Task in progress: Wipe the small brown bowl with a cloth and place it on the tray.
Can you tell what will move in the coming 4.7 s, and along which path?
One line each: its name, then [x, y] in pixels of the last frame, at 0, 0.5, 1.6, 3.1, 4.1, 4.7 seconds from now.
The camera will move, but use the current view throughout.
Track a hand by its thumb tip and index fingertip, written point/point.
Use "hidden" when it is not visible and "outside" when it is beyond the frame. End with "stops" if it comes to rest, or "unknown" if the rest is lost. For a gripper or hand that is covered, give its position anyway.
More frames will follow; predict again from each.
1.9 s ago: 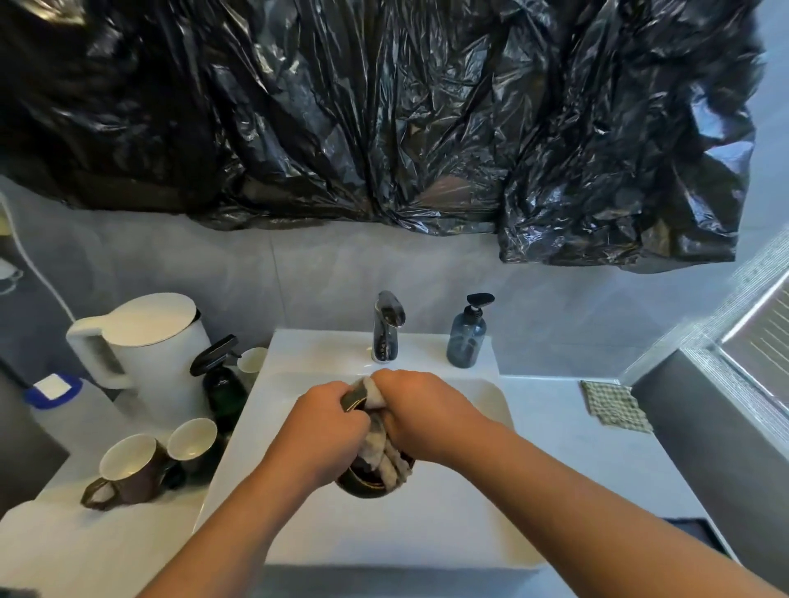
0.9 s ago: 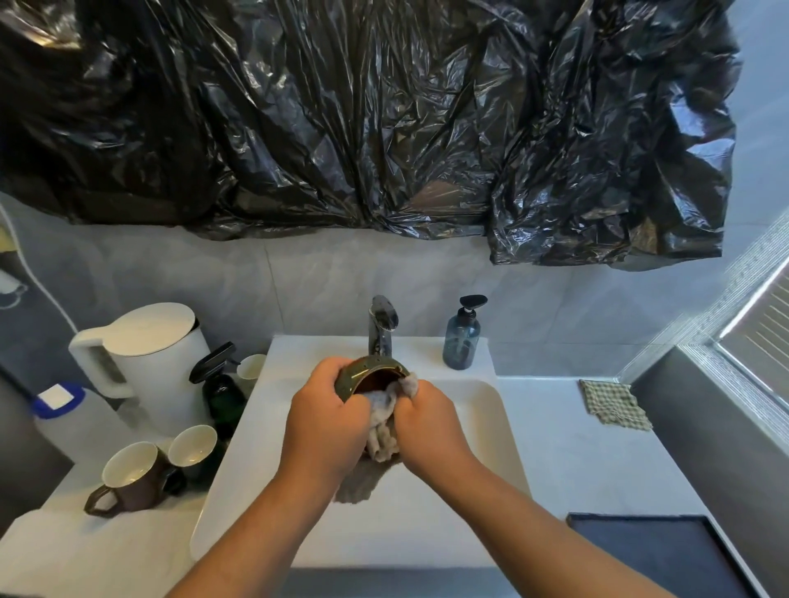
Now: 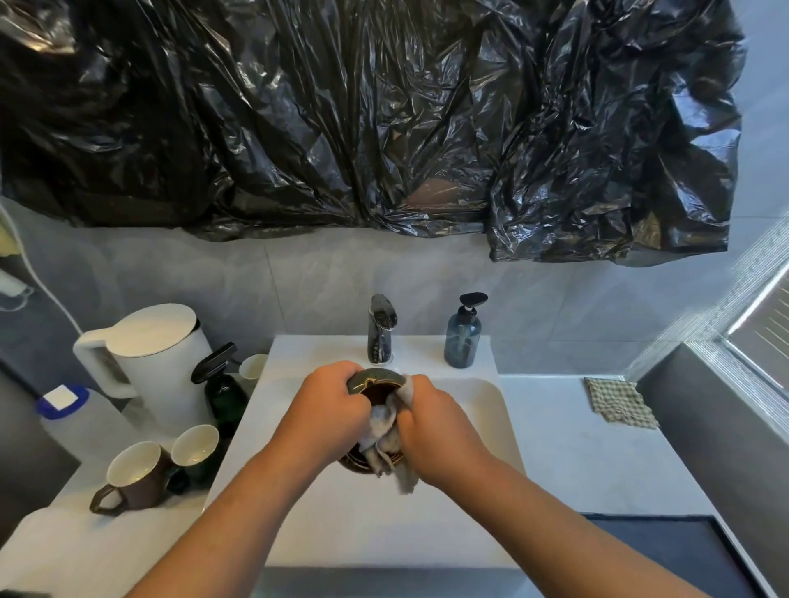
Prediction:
small brown ceramic bowl: [375, 419] [384, 394] [380, 397] [379, 414] [387, 400] [389, 385]
grey-beige wiping cloth: [387, 435] [386, 434] [387, 438] [391, 433] [397, 426] [394, 412]
left hand: [358, 406]/[374, 399] [362, 391]/[379, 367] [359, 401]/[376, 382] [374, 393]/[394, 380] [370, 394]/[390, 359] [369, 388]/[381, 349]
right hand: [399, 405]/[387, 403] [410, 405]/[387, 399] [410, 400]/[390, 392] [415, 400]/[398, 397] [426, 396]/[407, 391] [417, 395]/[406, 381]

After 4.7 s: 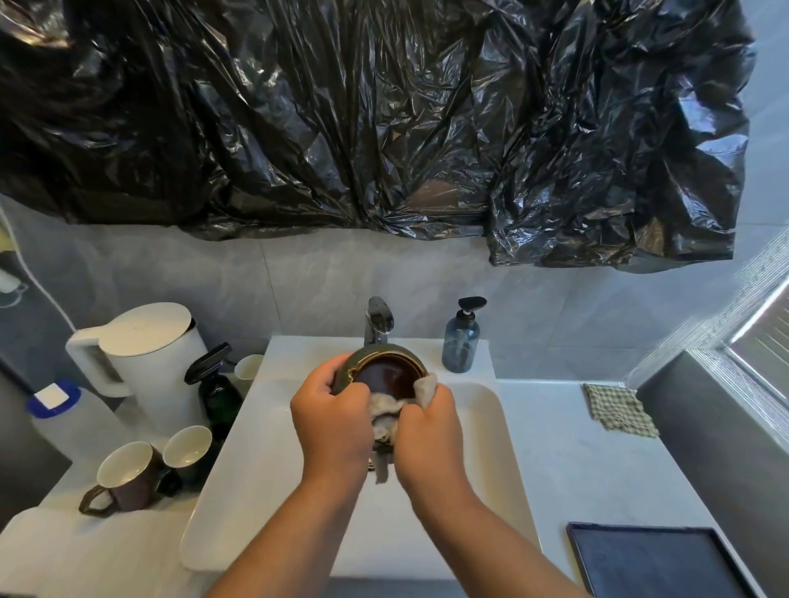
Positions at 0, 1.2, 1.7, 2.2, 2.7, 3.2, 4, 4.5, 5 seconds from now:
small brown ceramic bowl: [382, 392] [395, 387] [431, 411] [382, 411] [407, 402] [381, 396] [379, 388] [367, 393] [362, 392]
grey-beige wiping cloth: [387, 419] [412, 447] [461, 474] [402, 446] [431, 463] [390, 464] [416, 403] [394, 416] [391, 400]
left hand: [362, 395]/[374, 355] [380, 390]/[386, 353] [414, 408]/[432, 378] [387, 353]/[424, 360] [406, 370]/[403, 357] [376, 343]/[427, 352] [343, 337]/[410, 347] [353, 342]/[406, 356] [357, 349]/[413, 360]
right hand: [411, 402]/[400, 387] [445, 371]/[423, 336] [472, 347]/[429, 345] [407, 381]/[368, 354] [424, 341]/[381, 366] [398, 383]/[372, 357] [410, 384]/[420, 351] [384, 427]/[380, 348] [372, 423]/[384, 350]

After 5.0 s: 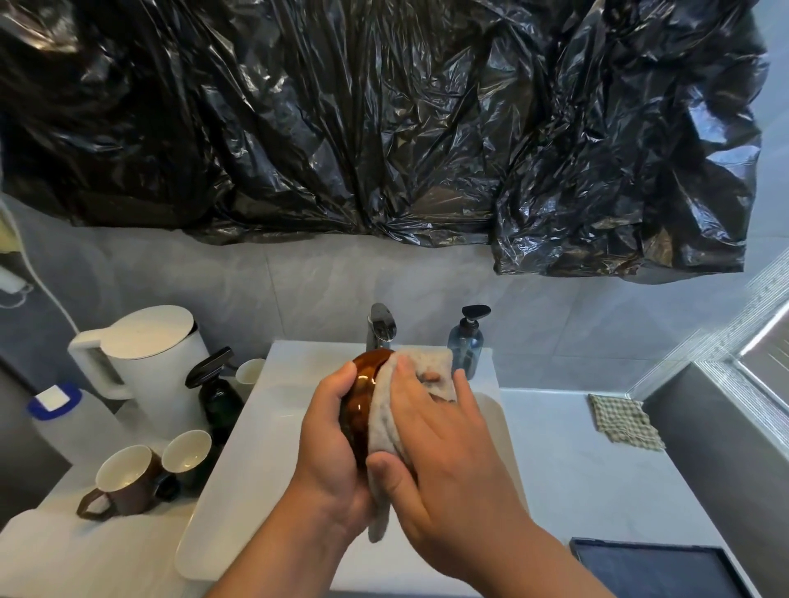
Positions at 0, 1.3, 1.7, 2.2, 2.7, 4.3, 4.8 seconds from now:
small brown ceramic bowl: [362, 404] [363, 380] [367, 377] [446, 410] [387, 400] hidden hidden
grey-beige wiping cloth: [392, 413] [401, 399] [405, 392] [403, 333] [405, 375] hidden hidden
left hand: [358, 359]/[415, 372] [351, 353]/[355, 308] [357, 340]/[369, 319] [480, 423]/[454, 338] [390, 352]/[415, 318] unknown
right hand: [371, 437]/[385, 361] [410, 427]/[370, 386] [422, 425]/[388, 362] [477, 354]/[399, 349] [414, 415]/[409, 320] unknown

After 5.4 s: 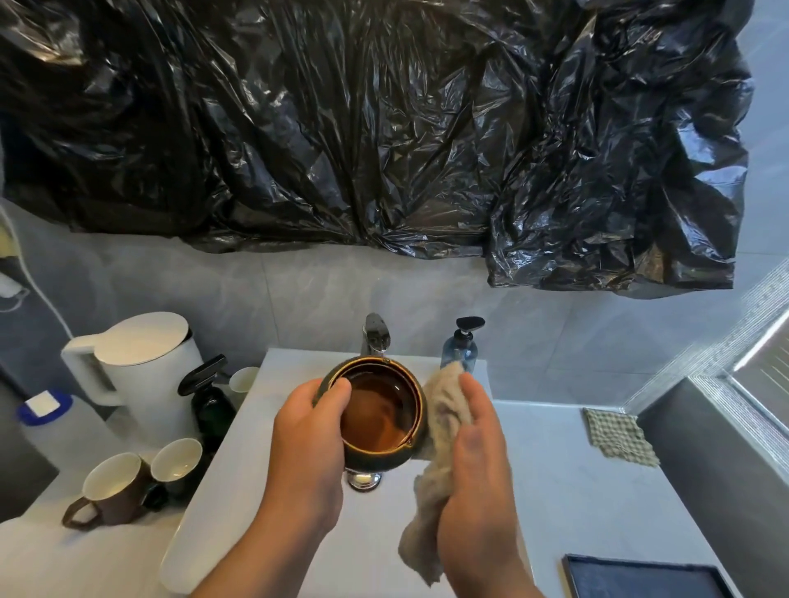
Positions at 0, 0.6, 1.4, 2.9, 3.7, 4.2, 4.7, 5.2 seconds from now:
small brown ceramic bowl: [374, 413] [393, 417] [395, 492] [405, 539] [316, 461] [227, 436] [235, 400] [240, 396]
grey-beige wiping cloth: [436, 469] [382, 542] [458, 535] [482, 572] [393, 504] [279, 371] [289, 363] [301, 356]
left hand: [342, 375]/[359, 373] [362, 399]/[380, 371] [375, 393]/[375, 390] [385, 505]/[377, 494] [296, 469]/[302, 458] [215, 412]/[223, 425] [225, 385]/[234, 396] [227, 381]/[247, 388]
right hand: [462, 407]/[446, 376] [437, 424]/[432, 375] [417, 448]/[410, 418] [399, 434]/[371, 466] [424, 437]/[398, 439] [300, 362]/[285, 338] [302, 372]/[316, 352] [303, 362]/[321, 354]

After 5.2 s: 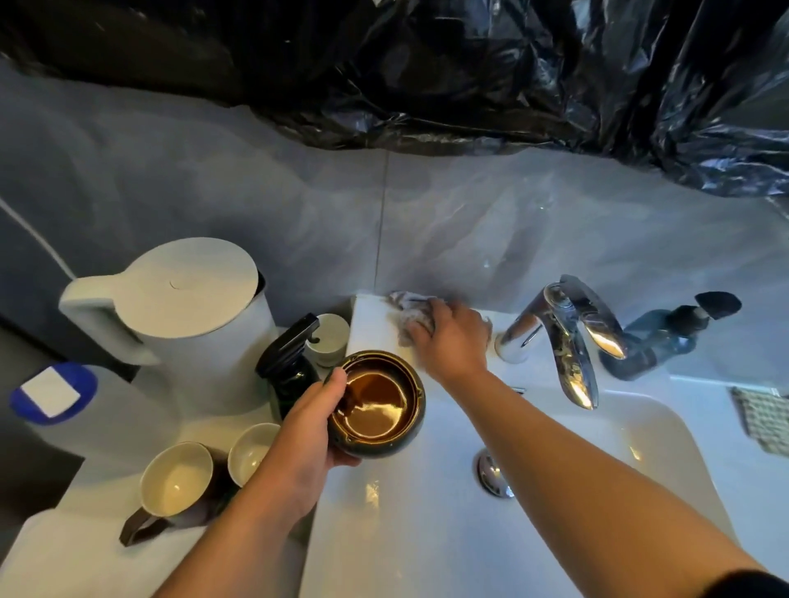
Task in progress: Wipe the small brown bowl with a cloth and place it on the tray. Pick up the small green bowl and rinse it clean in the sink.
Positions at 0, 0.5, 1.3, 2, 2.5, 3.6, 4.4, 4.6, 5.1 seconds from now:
small brown ceramic bowl: [374, 403] [441, 470] outside outside outside outside stops
grey-beige wiping cloth: [413, 313] [434, 318] stops
left hand: [340, 369]/[360, 373] [396, 444]/[434, 455] outside outside outside outside unknown
right hand: [414, 322]/[430, 307] [485, 446]/[463, 455] outside outside outside outside outside outside outside

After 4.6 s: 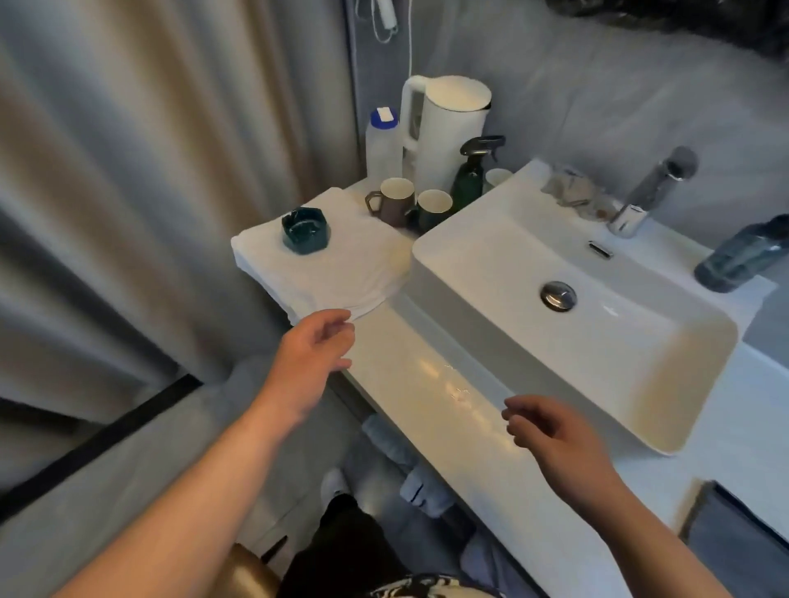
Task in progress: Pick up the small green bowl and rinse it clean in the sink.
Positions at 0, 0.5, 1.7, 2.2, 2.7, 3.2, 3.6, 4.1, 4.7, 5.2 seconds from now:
small green faceted bowl: [306, 231] [306, 231] [306, 231] [307, 235] [306, 221] [366, 230] [464, 283] [550, 259] [587, 254] [597, 252]
left hand: [349, 334]/[352, 315] [265, 296]/[266, 281] [249, 200]/[251, 194] [296, 223]/[302, 224] [296, 216]/[298, 218] [345, 199]/[367, 218] [454, 266]/[458, 272] [542, 241]/[540, 251] [578, 237]/[577, 246] [587, 233]/[587, 243]
right hand: [511, 420]/[502, 408] [347, 270]/[344, 265] [321, 235]/[319, 233] [326, 268]/[329, 271] [323, 215]/[320, 227] [392, 233]/[381, 239] [486, 291]/[477, 302] [663, 199]/[684, 175] [674, 177]/[677, 162] [679, 168]/[685, 162]

